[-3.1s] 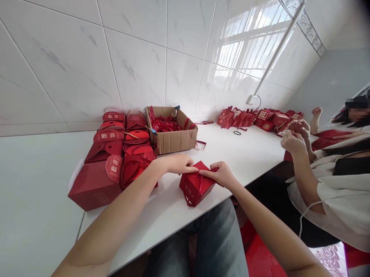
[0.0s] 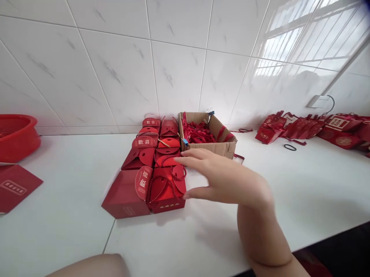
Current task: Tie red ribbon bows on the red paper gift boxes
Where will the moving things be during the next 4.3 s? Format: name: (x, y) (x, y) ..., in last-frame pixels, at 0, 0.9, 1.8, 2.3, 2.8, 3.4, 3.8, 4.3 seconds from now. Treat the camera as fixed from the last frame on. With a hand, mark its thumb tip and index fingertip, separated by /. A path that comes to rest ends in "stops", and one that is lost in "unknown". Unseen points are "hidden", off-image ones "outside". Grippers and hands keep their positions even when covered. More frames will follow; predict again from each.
red gift box with rope handles: (168, 189) (191, 195) (203, 197) stops
red satin ribbon: hidden hidden hidden hidden (311, 211) (242, 195) (239, 194) (236, 193)
right hand: (183, 192)/(170, 162) (205, 182)/(210, 176) (240, 129)/(236, 133) unknown

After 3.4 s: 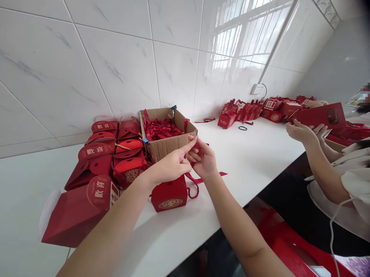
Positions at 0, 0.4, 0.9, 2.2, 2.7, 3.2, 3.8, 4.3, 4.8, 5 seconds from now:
red gift box with rope handles: (169, 194) (169, 194) (169, 194) (169, 194) (169, 194) (169, 191) (167, 185) (167, 181) stops
red satin ribbon: (199, 179) (197, 179) (195, 179) (185, 170) (182, 175) (193, 148) (188, 156) (191, 156) (181, 175) (182, 178)
left hand: (190, 168)/(193, 139) (188, 168)/(194, 139) (187, 169)/(193, 141) (179, 153)/(195, 149) (173, 152)/(186, 154) (172, 196)/(174, 155) (183, 165)/(168, 135) (170, 146)/(162, 161) (171, 153)/(168, 158) (172, 152)/(170, 158)
right hand: (197, 139)/(190, 137) (197, 140)/(190, 138) (196, 142)/(191, 138) (193, 147)/(191, 153) (183, 155)/(176, 152) (195, 122)/(188, 104) (188, 133)/(186, 148) (191, 145)/(191, 156) (179, 153)/(178, 148) (176, 160)/(180, 164)

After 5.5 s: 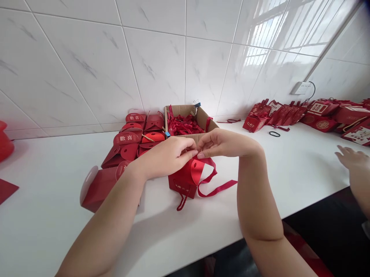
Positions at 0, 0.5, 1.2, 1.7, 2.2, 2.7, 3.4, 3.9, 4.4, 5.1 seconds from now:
red satin ribbon: (210, 176) (221, 175) (219, 177) (206, 176) (202, 177) stops
left hand: (198, 153)/(191, 161) (191, 168)/(191, 165) (193, 165)/(194, 168) (195, 142)/(193, 145) (190, 137)/(201, 120) (189, 139)/(203, 122) (186, 138)/(201, 127) (198, 152)/(208, 114) (197, 153)/(217, 118) (188, 151)/(212, 121)
right hand: (199, 158)/(200, 161) (209, 164)/(214, 168) (197, 166)/(211, 164) (198, 149)/(201, 153) (202, 121)/(197, 130) (202, 119)/(200, 131) (200, 125)/(199, 139) (209, 115)/(208, 123) (220, 118)/(215, 125) (216, 116)/(212, 129)

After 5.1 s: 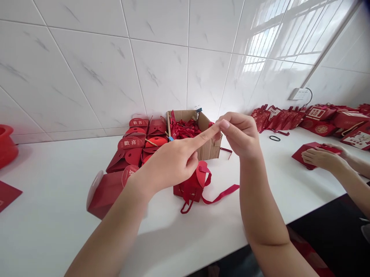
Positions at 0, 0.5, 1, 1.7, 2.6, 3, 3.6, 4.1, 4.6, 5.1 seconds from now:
red satin ribbon: (207, 182) (207, 182) (205, 180) (205, 167) (200, 176) (200, 175) (199, 175) (200, 175) (169, 164) (157, 170)
left hand: (194, 156)/(216, 126) (194, 179)/(185, 178) (186, 157)/(181, 165) (191, 158)/(178, 159) (176, 164)/(174, 162) (175, 165)/(174, 164) (173, 168)/(172, 168) (176, 164)/(174, 166) (165, 140)/(162, 141) (145, 132)/(144, 131)
right hand: (221, 122)/(217, 134) (206, 123)/(202, 133) (192, 148)/(184, 139) (208, 127)/(208, 125) (189, 163)/(190, 168) (186, 163)/(187, 169) (182, 163)/(185, 167) (182, 161)/(185, 166) (205, 206)/(198, 207) (218, 187)/(213, 187)

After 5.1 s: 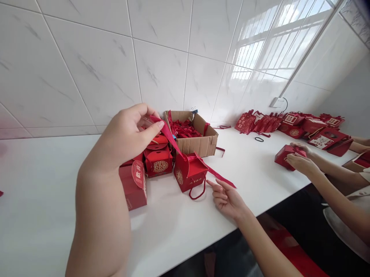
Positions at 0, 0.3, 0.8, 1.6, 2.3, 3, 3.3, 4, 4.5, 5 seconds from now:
red gift box with rope handles: (190, 172) (190, 172) (190, 172) (196, 166) (199, 176) (200, 181) stops
red satin ribbon: (183, 155) (181, 154) (180, 153) (208, 145) (218, 147) (218, 150) (218, 152) (217, 148) (217, 149) (221, 148)
left hand: (164, 126)/(161, 126) (156, 124)/(152, 124) (159, 122)/(151, 102) (180, 98)/(165, 88) (186, 94)/(172, 88) (200, 99)/(191, 95) (198, 97)/(194, 98) (200, 99)/(194, 100) (199, 98)/(193, 98) (212, 103)/(206, 102)
right hand: (216, 180)/(212, 179) (217, 175)/(212, 173) (220, 164)/(221, 165) (225, 117)/(225, 126) (234, 109)/(229, 121) (227, 106)/(226, 111) (228, 108)/(231, 113) (225, 111)/(229, 103) (227, 112)/(232, 101) (224, 113)/(225, 104)

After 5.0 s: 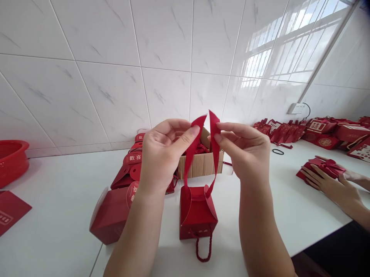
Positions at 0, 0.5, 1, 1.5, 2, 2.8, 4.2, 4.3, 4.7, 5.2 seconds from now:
red gift box with rope handles: (197, 214) (197, 214) (197, 214) (197, 214) (197, 214) (197, 214) (216, 257) (217, 257) (215, 253) (214, 247)
red satin ribbon: (213, 181) (217, 158) (217, 154) (205, 151) (198, 157) (206, 155) (211, 209) (212, 210) (210, 215) (210, 213)
left hand: (200, 129)/(194, 128) (213, 143)/(203, 134) (213, 140)/(205, 141) (205, 146)/(201, 159) (198, 144)/(203, 153) (197, 144)/(202, 143) (119, 219)/(126, 214) (117, 224)/(124, 220) (115, 239)/(119, 235) (115, 247)/(120, 240)
right hand: (218, 137)/(217, 128) (210, 139)/(210, 135) (214, 136)/(208, 142) (215, 148)/(210, 152) (207, 152)/(200, 157) (215, 142)/(209, 145) (283, 206)/(285, 208) (283, 207)/(285, 210) (282, 211)/(285, 213) (282, 213)/(284, 213)

